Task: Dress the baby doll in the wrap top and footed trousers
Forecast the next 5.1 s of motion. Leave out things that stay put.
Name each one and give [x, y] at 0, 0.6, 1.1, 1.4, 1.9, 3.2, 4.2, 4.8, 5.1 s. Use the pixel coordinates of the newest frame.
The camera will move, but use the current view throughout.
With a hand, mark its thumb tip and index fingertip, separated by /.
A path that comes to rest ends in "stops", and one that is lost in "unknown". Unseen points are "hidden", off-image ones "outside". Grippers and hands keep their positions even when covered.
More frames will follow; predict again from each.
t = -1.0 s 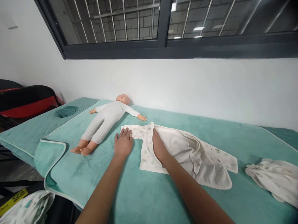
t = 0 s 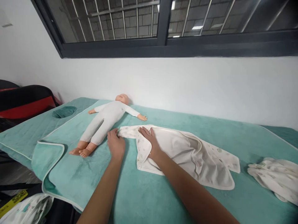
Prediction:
white printed wrap top: [181, 152] [180, 153] [181, 151] [180, 152] [180, 152] [179, 153] [174, 153] [173, 153] [172, 154]
left hand: [118, 136]/[118, 130] [143, 159]/[141, 154] [126, 159]/[127, 171] [127, 156]/[122, 154] [123, 147]/[123, 146] [141, 162]/[143, 153] [196, 182]/[196, 174] [209, 184]/[214, 184] [214, 192]/[221, 192]
right hand: [137, 149]/[138, 130] [140, 149]/[138, 132] [152, 134]/[151, 131] [150, 135]/[149, 128] [150, 135]/[147, 133] [152, 137]/[148, 130] [200, 140]/[203, 144] [194, 135]/[191, 132] [192, 134]/[190, 131]

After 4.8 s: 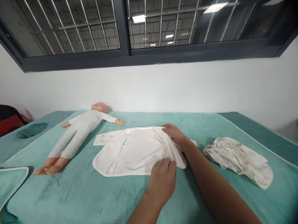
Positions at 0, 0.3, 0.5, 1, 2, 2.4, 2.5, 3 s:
left hand: [171, 169]/[175, 168] [174, 174]/[179, 173] [175, 170]/[178, 168] [181, 176]/[180, 178] [179, 172]/[179, 178] stops
right hand: [163, 129]/[162, 127] [163, 129]/[161, 127] [163, 130]/[162, 127] [158, 136]/[153, 133] [157, 129]/[158, 132] [158, 132]/[159, 132] [158, 130]/[159, 131] [156, 128]/[157, 130]

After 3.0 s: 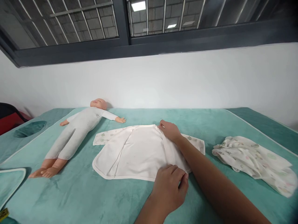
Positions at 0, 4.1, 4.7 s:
left hand: [184, 176]/[185, 182] [170, 163]/[165, 170] [70, 136]/[73, 133]

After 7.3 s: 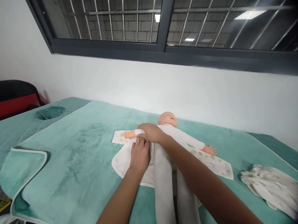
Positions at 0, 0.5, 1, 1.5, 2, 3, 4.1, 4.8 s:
white printed wrap top: [149, 169] [147, 163] [145, 163] [144, 163] [142, 160] [194, 169] [190, 171] [190, 170]
baby doll: [165, 156] [167, 153] [167, 154] [171, 154] [171, 152] [165, 158] [170, 167] [163, 171]
left hand: [145, 148]/[149, 142] [134, 141]/[137, 139] [136, 139]/[136, 140] [138, 139]/[137, 142] [138, 140]/[137, 143] [173, 137]/[174, 139] [197, 148]/[199, 137] [185, 140]/[188, 140]
right hand: [138, 135]/[139, 133] [142, 138]/[143, 135] [144, 137]/[148, 135] [160, 123]/[160, 125] [179, 126]/[177, 134] [170, 128]/[165, 133] [224, 131]/[202, 137] [192, 147]/[194, 150]

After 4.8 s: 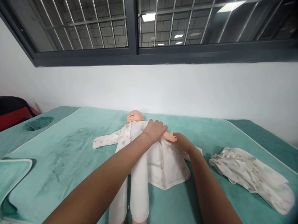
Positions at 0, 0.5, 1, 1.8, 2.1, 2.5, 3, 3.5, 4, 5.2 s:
white printed wrap top: [161, 159] [159, 157] [156, 154] [136, 147] [143, 137] [136, 144] [135, 145] [128, 146] stops
baby doll: [139, 163] [140, 166] [138, 163] [134, 156] stops
white printed footed trousers: [251, 174] [251, 174] [251, 174] [251, 174] [251, 174] [251, 174] [251, 174] [244, 167] [163, 158] [109, 201]

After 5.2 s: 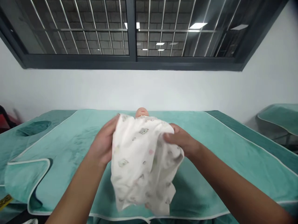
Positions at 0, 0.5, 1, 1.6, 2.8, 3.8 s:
white printed footed trousers: [143, 162] [143, 162] [150, 162] [148, 173] [167, 205] [167, 178]
right hand: [166, 135]/[156, 140] [153, 167]/[154, 166] [155, 133]/[153, 145] [161, 162]/[152, 160] [168, 203]/[162, 202] unknown

